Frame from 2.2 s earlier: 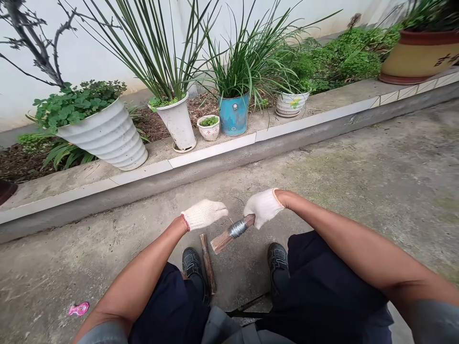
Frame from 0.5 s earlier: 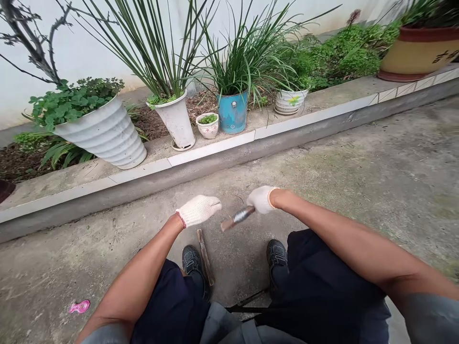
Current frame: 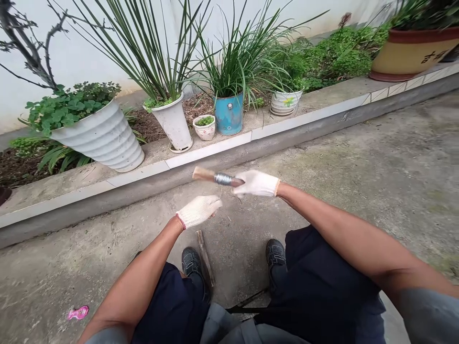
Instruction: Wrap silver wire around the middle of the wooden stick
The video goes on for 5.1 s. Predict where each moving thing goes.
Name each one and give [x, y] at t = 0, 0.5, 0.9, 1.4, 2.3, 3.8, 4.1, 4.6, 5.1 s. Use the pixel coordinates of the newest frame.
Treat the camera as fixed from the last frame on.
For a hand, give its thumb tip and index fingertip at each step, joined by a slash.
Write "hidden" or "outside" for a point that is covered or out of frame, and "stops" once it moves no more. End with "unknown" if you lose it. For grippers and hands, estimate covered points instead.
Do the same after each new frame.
wooden stick wrapped with silver wire: [219, 178] [230, 232] [222, 171] [227, 231] [224, 215] [239, 232] [213, 193] [226, 234] [205, 190]
left hand: [221, 203]/[216, 214] [213, 199]/[211, 206] [220, 205]/[216, 213] [217, 205]/[216, 210] [218, 202]/[213, 214] [218, 212]/[216, 220] [221, 217]/[216, 227] [216, 211]/[210, 221] [215, 208]/[212, 220]
right hand: [236, 194]/[239, 192] [256, 226]/[254, 221] [238, 185]/[241, 185] [253, 228]/[252, 222] [248, 218]/[248, 214] [260, 226]/[256, 222] [238, 208]/[239, 204] [253, 232]/[252, 226] [224, 206]/[226, 202]

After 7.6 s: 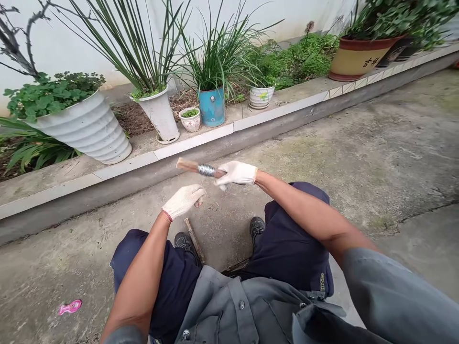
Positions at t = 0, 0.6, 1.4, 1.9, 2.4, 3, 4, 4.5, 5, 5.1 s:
wooden stick wrapped with silver wire: [202, 169] [216, 217] [214, 182] [204, 170] [215, 194] [207, 165] [198, 173] [214, 209] [220, 196] [216, 206]
left hand: [205, 190]/[202, 202] [205, 199]/[202, 207] [198, 187]/[198, 195] [205, 190]/[203, 201] [202, 194]/[199, 203] [207, 192]/[205, 202] [194, 191]/[193, 200] [199, 191]/[196, 199] [200, 188]/[197, 196] [198, 187]/[196, 195]
right hand: [218, 184]/[221, 184] [238, 211]/[237, 207] [233, 185]/[229, 182] [221, 183]/[224, 182] [235, 187]/[231, 186] [219, 172]/[225, 171] [213, 188]/[219, 186] [238, 203]/[236, 200] [239, 188]/[236, 188] [237, 200]/[236, 198]

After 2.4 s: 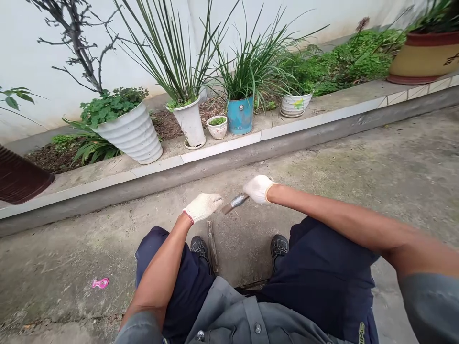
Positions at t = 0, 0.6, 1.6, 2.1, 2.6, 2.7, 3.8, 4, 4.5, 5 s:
wooden stick wrapped with silver wire: [236, 203] [230, 172] [220, 180] [233, 218] [241, 205] [236, 215] [232, 181] [239, 212] [227, 175] [226, 197]
left hand: [222, 201]/[218, 210] [228, 200]/[225, 210] [215, 198]/[213, 206] [220, 198]/[216, 205] [221, 195]/[218, 202] [219, 194]/[217, 201] [233, 204]/[229, 212] [228, 203]/[223, 211] [228, 198]/[225, 207] [231, 203]/[224, 212]
right hand: [257, 198]/[254, 197] [241, 181]/[248, 180] [234, 197]/[240, 195] [259, 217]/[258, 213] [262, 200]/[259, 200] [259, 212]/[257, 210] [250, 191]/[250, 188] [262, 210]/[259, 207] [246, 186]/[246, 184] [249, 206]/[249, 202]

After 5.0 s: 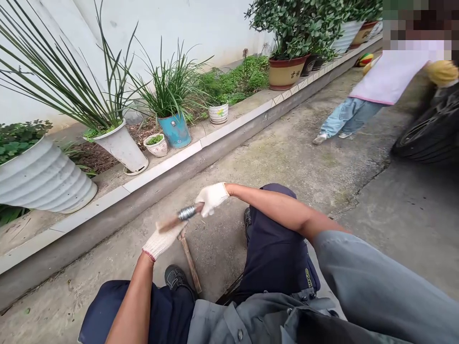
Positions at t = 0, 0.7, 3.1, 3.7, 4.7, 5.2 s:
wooden stick wrapped with silver wire: [182, 217] [188, 236] hidden [188, 197] [185, 218] [193, 212]
left hand: [188, 222]/[185, 233] [184, 229]/[180, 238] [186, 217]/[184, 226] [182, 213]/[180, 224] [184, 213]/[180, 222] [181, 214]/[180, 220]
right hand: [206, 217]/[205, 213] [214, 234]/[209, 230] unknown

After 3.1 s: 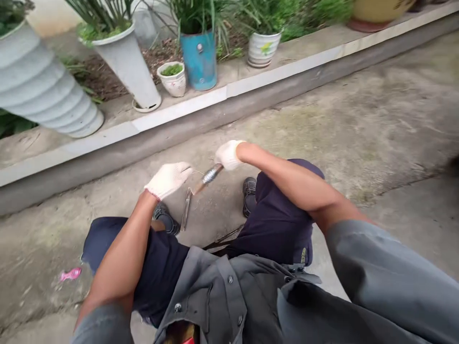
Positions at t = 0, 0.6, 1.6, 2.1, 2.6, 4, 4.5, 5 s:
wooden stick wrapped with silver wire: hidden [198, 150] [191, 171] [201, 168] [185, 138] hidden hidden [199, 153]

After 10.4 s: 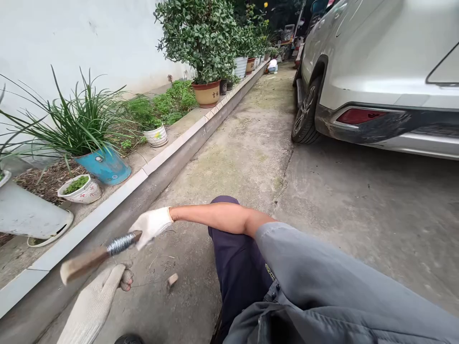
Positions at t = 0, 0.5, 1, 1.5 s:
wooden stick wrapped with silver wire: [106, 253] [153, 247] [119, 244] [123, 276]
bare wooden stick: hidden [144, 307] [159, 291] [168, 272]
right hand: [140, 253]/[137, 247] [166, 233]/[167, 234] [143, 254]/[145, 247] [137, 269]/[137, 260]

